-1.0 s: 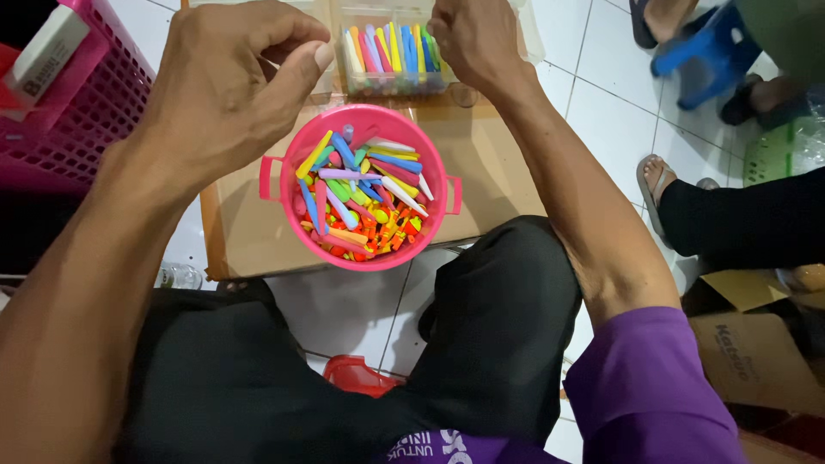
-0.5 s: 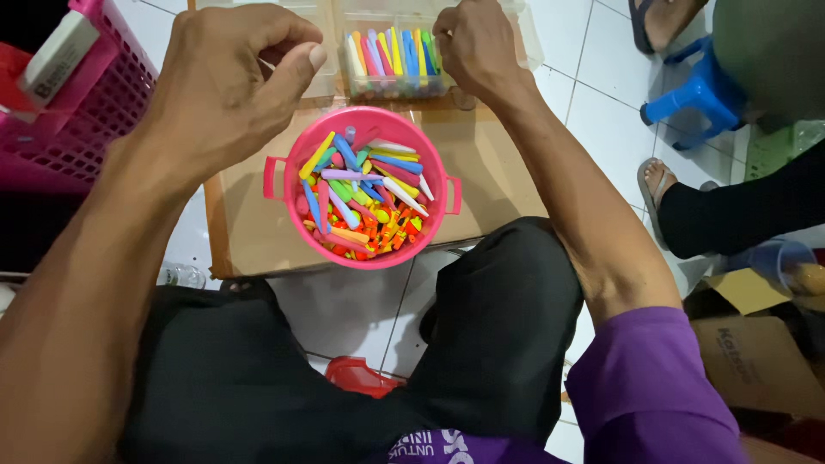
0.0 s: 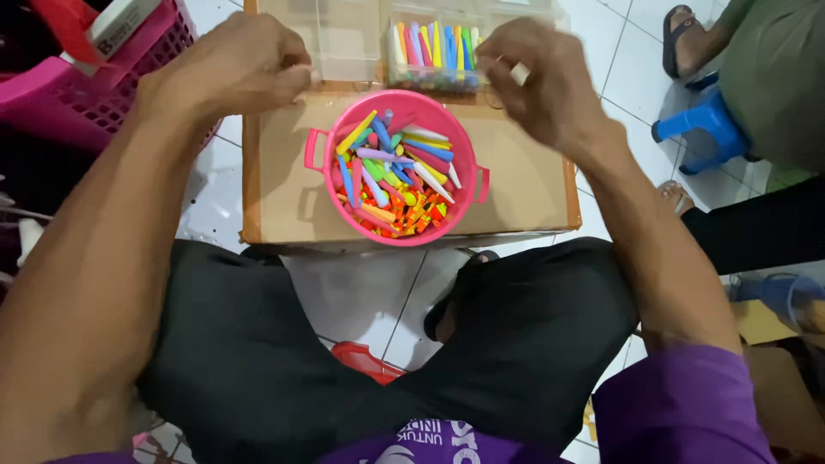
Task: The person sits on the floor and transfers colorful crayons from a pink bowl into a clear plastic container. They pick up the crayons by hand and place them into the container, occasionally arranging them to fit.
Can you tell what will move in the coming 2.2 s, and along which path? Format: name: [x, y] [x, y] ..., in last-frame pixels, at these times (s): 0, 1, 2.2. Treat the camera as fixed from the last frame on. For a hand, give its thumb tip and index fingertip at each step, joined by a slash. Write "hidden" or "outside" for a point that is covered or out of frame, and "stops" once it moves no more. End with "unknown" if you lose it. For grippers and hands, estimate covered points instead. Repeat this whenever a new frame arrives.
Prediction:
left hand: [296, 80]/[293, 96] [336, 61]/[299, 70] [369, 15]/[342, 41]
right hand: [479, 60]/[482, 55] [387, 158]/[372, 131] [509, 11]/[520, 23]

